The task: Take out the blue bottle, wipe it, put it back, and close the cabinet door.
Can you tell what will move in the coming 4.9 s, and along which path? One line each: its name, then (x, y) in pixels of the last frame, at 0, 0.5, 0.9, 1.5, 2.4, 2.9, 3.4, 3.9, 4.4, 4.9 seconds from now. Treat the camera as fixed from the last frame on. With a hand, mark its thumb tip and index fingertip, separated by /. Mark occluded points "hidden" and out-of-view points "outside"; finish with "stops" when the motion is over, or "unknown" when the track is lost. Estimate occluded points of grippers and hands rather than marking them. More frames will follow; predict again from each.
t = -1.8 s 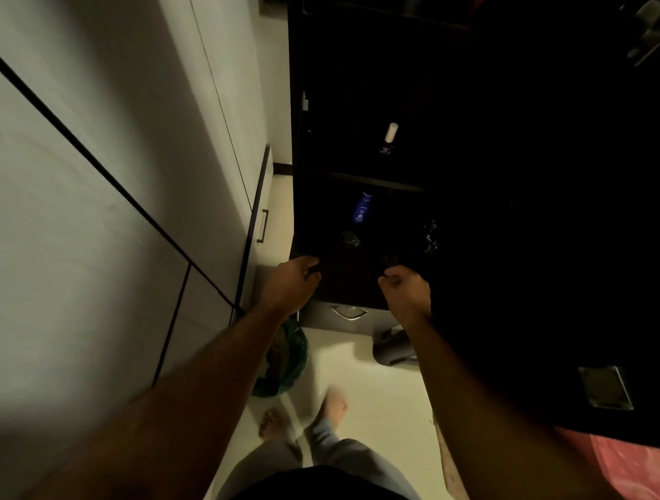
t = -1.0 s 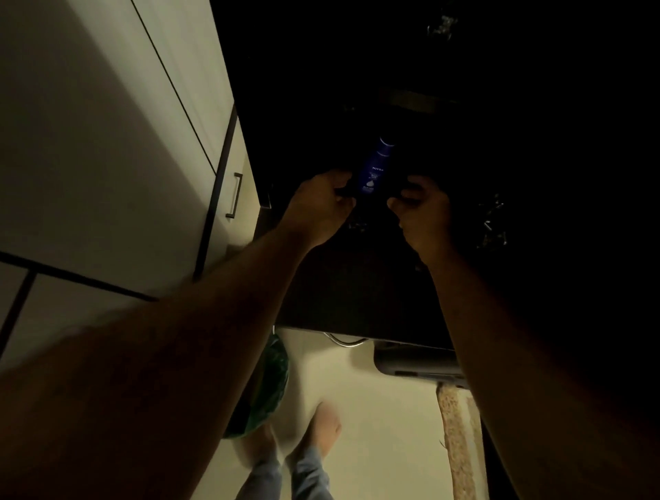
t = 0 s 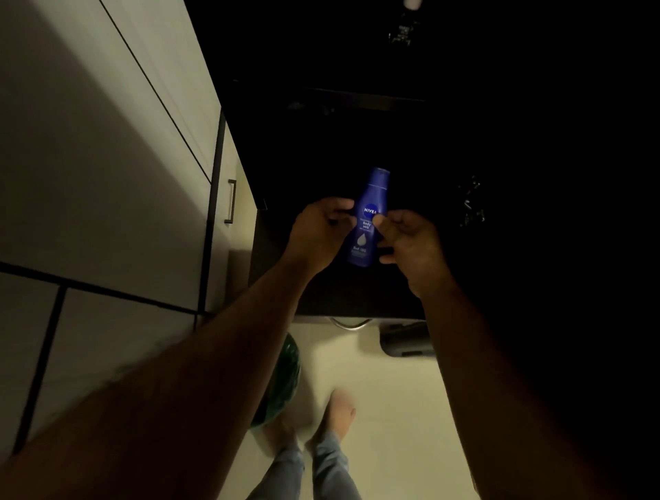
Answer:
blue Nivea lotion bottle: (368, 220) (377, 396) outside outside outside (606, 336) (517, 311) stops
crumpled white tissue: hidden hidden hidden (519, 264) (519, 264) (519, 264) (519, 264) (519, 264) (509, 271) (603, 304)
left hand: (351, 221)/(349, 207) (358, 379)/(360, 367) outside outside outside (580, 346)/(567, 335) (518, 317)/(499, 312) (500, 296)/(489, 290) (502, 286)/(487, 280) (555, 316)/(543, 310)
right hand: (376, 219)/(375, 220) (382, 374)/(379, 372) outside outside outside (611, 334)/(617, 332) (525, 314)/(521, 308) (540, 282)/(542, 284) (524, 271)/(513, 259) (618, 309)/(624, 299)

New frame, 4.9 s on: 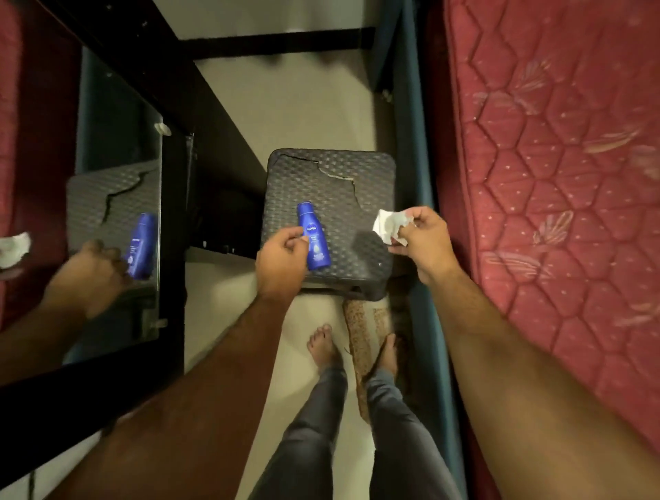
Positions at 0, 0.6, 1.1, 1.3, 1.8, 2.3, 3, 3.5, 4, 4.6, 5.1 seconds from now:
crumpled white tissue: (391, 226) (429, 426) outside outside outside outside (60, 192) outside outside outside outside
left hand: (305, 240)/(305, 233) (326, 455)/(321, 416) outside outside outside outside outside outside outside outside outside
right hand: (399, 230)/(399, 217) (438, 449)/(432, 452) outside outside outside outside (35, 187)/(42, 184) outside outside outside outside

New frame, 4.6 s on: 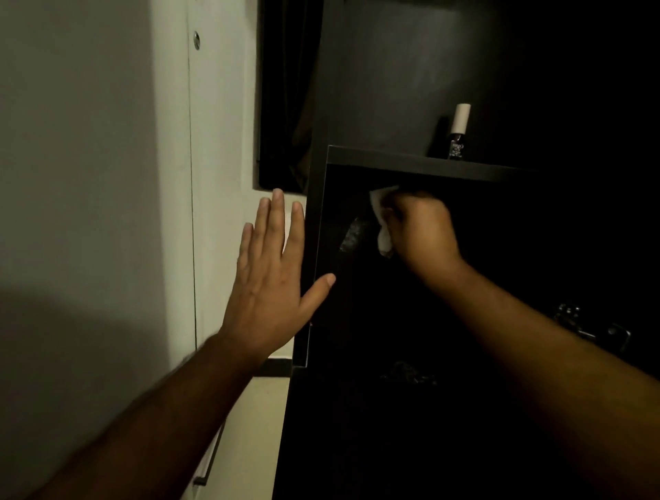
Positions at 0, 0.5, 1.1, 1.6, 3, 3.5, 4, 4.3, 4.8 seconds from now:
crumpled white tissue: (383, 219) (374, 215) (353, 260) (381, 214) (347, 272) (330, 265) (382, 286) (449, 221) (458, 218)
left hand: (332, 270)/(295, 199) (355, 286)/(312, 211) (360, 294)/(314, 226) (368, 318)/(324, 246) (379, 342)/(338, 262) (383, 344)/(345, 264) (437, 312)/(395, 227) (434, 330)/(394, 250) (438, 333)/(404, 256)
right hand: (389, 211)/(386, 206) (378, 213)/(375, 204) (352, 259)/(348, 249) (391, 218)/(388, 204) (353, 286)/(340, 276) (331, 273)/(323, 262) (378, 293)/(375, 286) (459, 203)/(453, 203) (471, 214)/(464, 206)

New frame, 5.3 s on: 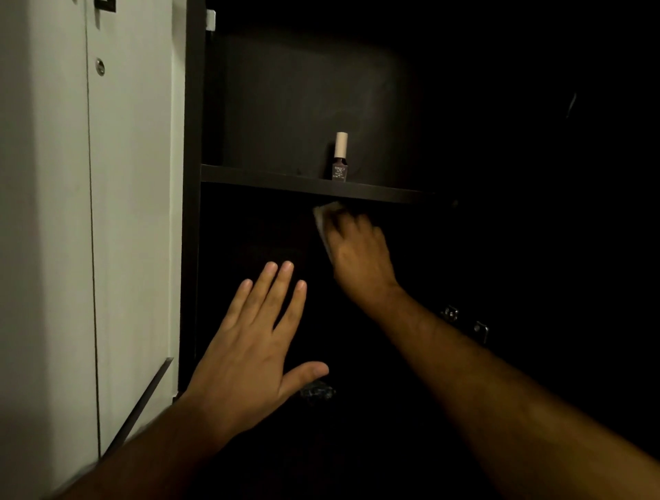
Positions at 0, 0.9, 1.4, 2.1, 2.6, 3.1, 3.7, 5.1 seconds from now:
crumpled white tissue: (325, 226) (372, 248) (382, 256) (378, 218) hidden hidden hidden hidden
left hand: (326, 356)/(299, 284) (325, 357)/(299, 281) (327, 361)/(301, 285) (326, 361)/(304, 290) (324, 363)/(300, 287) (327, 368)/(304, 294) (327, 370)/(305, 298) (326, 371)/(304, 292)
right hand: (337, 246)/(328, 210) (379, 241)/(377, 242) (391, 244)/(386, 243) (396, 242)/(386, 208) (422, 250)/(425, 240) (407, 321)/(410, 309) (425, 300)/(423, 292) (405, 341)/(403, 334)

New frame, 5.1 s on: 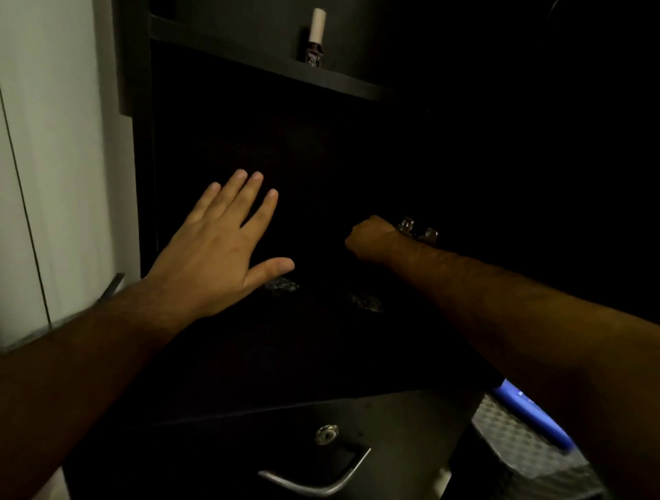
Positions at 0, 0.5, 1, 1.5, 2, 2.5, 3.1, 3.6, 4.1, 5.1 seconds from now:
crumpled white tissue: hidden hidden (356, 266) (366, 281) (351, 268) (358, 285) (368, 272) (352, 271) (366, 270) (382, 304)
left hand: (293, 256)/(271, 188) (289, 250)/(264, 184) (289, 248)/(264, 182) (291, 254)/(268, 193) (293, 249)/(275, 212) (282, 245)/(253, 226) (266, 268)/(231, 261) (287, 269)/(252, 264) (288, 275)/(251, 270) (250, 326)/(202, 314)
right hand: (363, 250)/(361, 245) (356, 251)/(354, 250) (347, 258)/(356, 259) (356, 268)/(354, 273) (359, 256)/(360, 259) (367, 289)/(360, 289) (324, 282)/(353, 277) (315, 281)/(335, 276) (327, 278)/(349, 273) (326, 341)/(362, 311)

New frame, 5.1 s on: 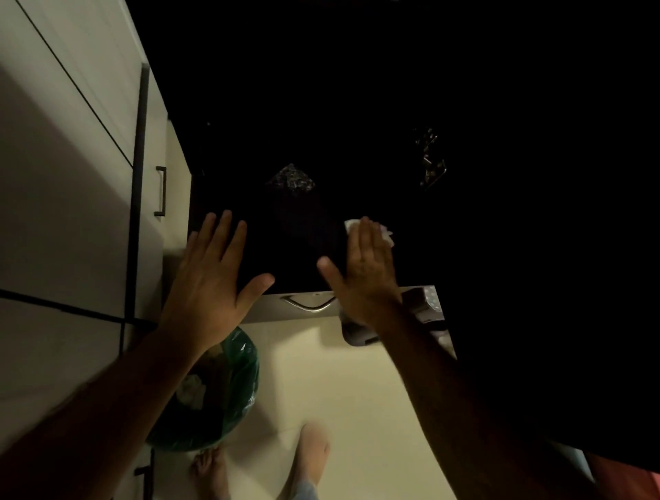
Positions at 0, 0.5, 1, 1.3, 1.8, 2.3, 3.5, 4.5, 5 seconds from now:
crumpled white tissue: (369, 231) (322, 227) (273, 232) (321, 221) (267, 232) (238, 229) (275, 166) (286, 149) (330, 163)
left hand: (272, 270)/(242, 228) (242, 273)/(213, 229) (218, 266)/(195, 228) (195, 264)/(175, 228) (170, 265)/(152, 231) (136, 255)/(114, 220) (185, 225)/(165, 186) (203, 210)/(182, 177) (195, 206)/(172, 170)
right hand: (321, 260)/(357, 223) (273, 269)/(309, 222) (225, 282)/(258, 230) (270, 260)/(309, 217) (242, 270)/(254, 229) (216, 270)/(222, 225) (247, 191)/(260, 158) (255, 175)/(273, 142) (334, 164)/(335, 161)

